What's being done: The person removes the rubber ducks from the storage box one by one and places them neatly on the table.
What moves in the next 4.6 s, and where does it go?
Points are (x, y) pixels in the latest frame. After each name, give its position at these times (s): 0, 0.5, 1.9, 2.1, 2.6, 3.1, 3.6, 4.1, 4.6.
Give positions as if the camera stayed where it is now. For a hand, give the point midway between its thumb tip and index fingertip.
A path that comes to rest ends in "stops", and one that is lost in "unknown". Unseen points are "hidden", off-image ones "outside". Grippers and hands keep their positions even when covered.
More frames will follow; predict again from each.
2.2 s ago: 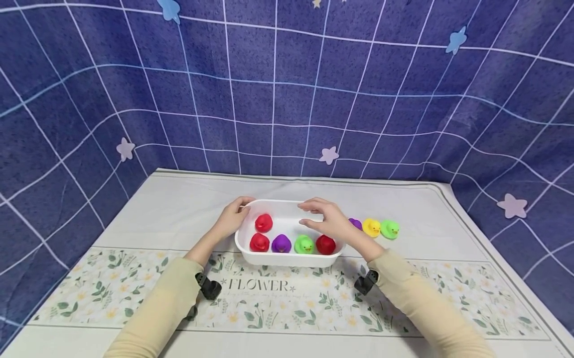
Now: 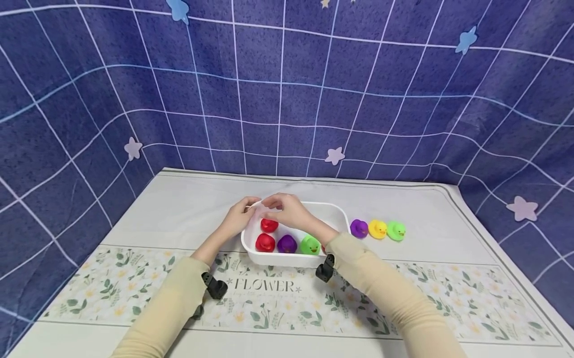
red rubber duck: (269, 225) (269, 225) (268, 224) (270, 224) (274, 219) (284, 217) (294, 217) (307, 217) (320, 217)
right hand: (256, 209) (258, 214) (260, 223) (262, 223) (266, 216) (275, 214) (286, 213) (299, 215) (312, 215)

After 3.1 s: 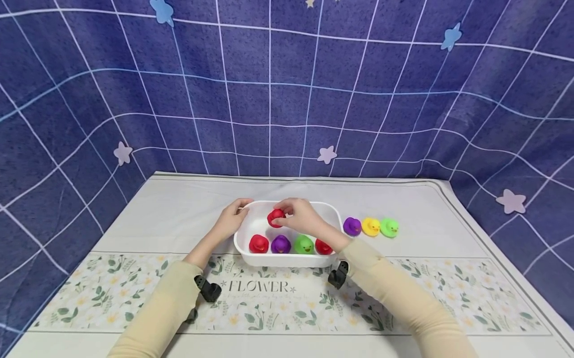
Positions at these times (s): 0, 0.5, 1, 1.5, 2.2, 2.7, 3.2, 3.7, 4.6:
red rubber duck: (276, 218) (286, 217) (299, 217) (312, 216) (328, 215) (339, 214) (349, 214) (356, 218) (370, 218)
right hand: (267, 215) (279, 214) (292, 215) (305, 214) (322, 212) (335, 212) (344, 212) (353, 215) (368, 216)

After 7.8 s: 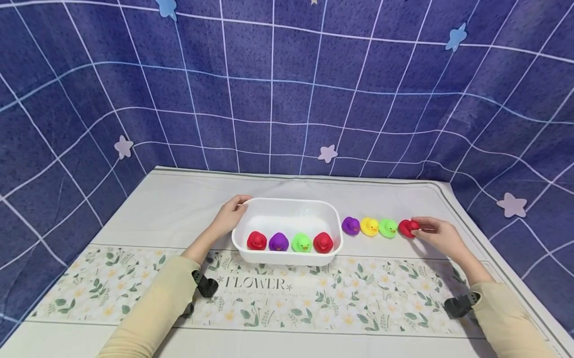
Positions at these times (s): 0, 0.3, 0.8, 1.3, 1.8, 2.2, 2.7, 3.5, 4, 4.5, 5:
right hand: (407, 226) (407, 227) (406, 226) (400, 219) (383, 220) (370, 219) (358, 218) (338, 217) (326, 220) (317, 226) (312, 235)

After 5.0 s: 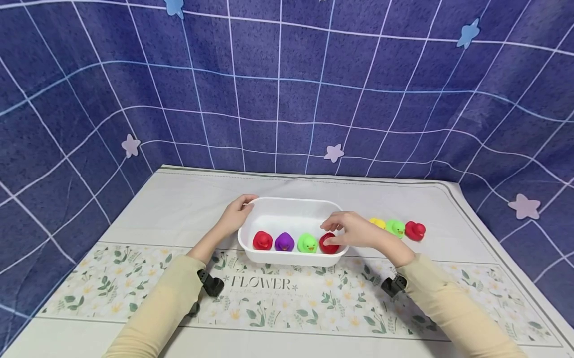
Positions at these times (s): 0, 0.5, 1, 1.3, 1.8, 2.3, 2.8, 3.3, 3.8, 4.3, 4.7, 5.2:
red rubber duck: (329, 243) (328, 242) (327, 242) (325, 237) (324, 235) (330, 228) (341, 228) (353, 227) (360, 232) (360, 241) (360, 246) (361, 248)
right hand: (318, 235) (318, 243) (319, 244) (316, 237) (319, 236) (325, 227) (336, 228) (348, 227) (356, 232) (356, 240) (356, 245) (357, 248)

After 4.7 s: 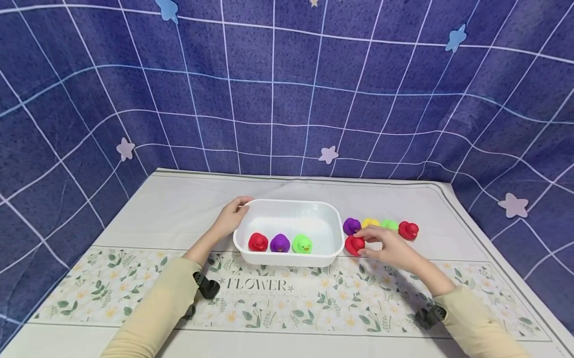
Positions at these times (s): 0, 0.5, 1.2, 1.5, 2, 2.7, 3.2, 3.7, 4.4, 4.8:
right hand: (351, 245) (352, 248) (351, 242) (347, 239) (337, 230) (317, 230) (303, 234) (293, 237) (293, 243) (294, 245)

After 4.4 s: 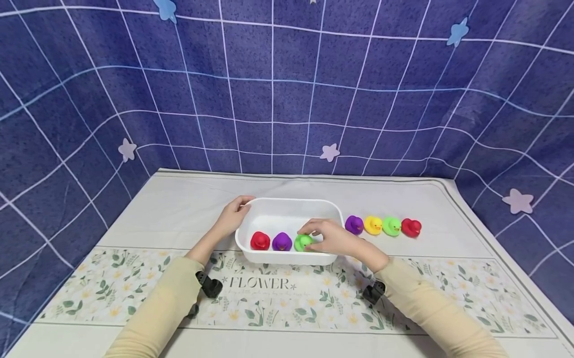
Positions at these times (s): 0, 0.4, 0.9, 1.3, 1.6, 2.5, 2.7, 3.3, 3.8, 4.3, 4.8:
green rubber duck: (304, 243) (304, 243) (305, 241) (308, 236) (312, 233) (336, 232) (341, 232) (350, 232) (360, 233) (373, 237) (379, 242)
right hand: (295, 242) (296, 243) (297, 240) (299, 235) (305, 233) (331, 230) (335, 230) (345, 229) (356, 232) (369, 236) (375, 241)

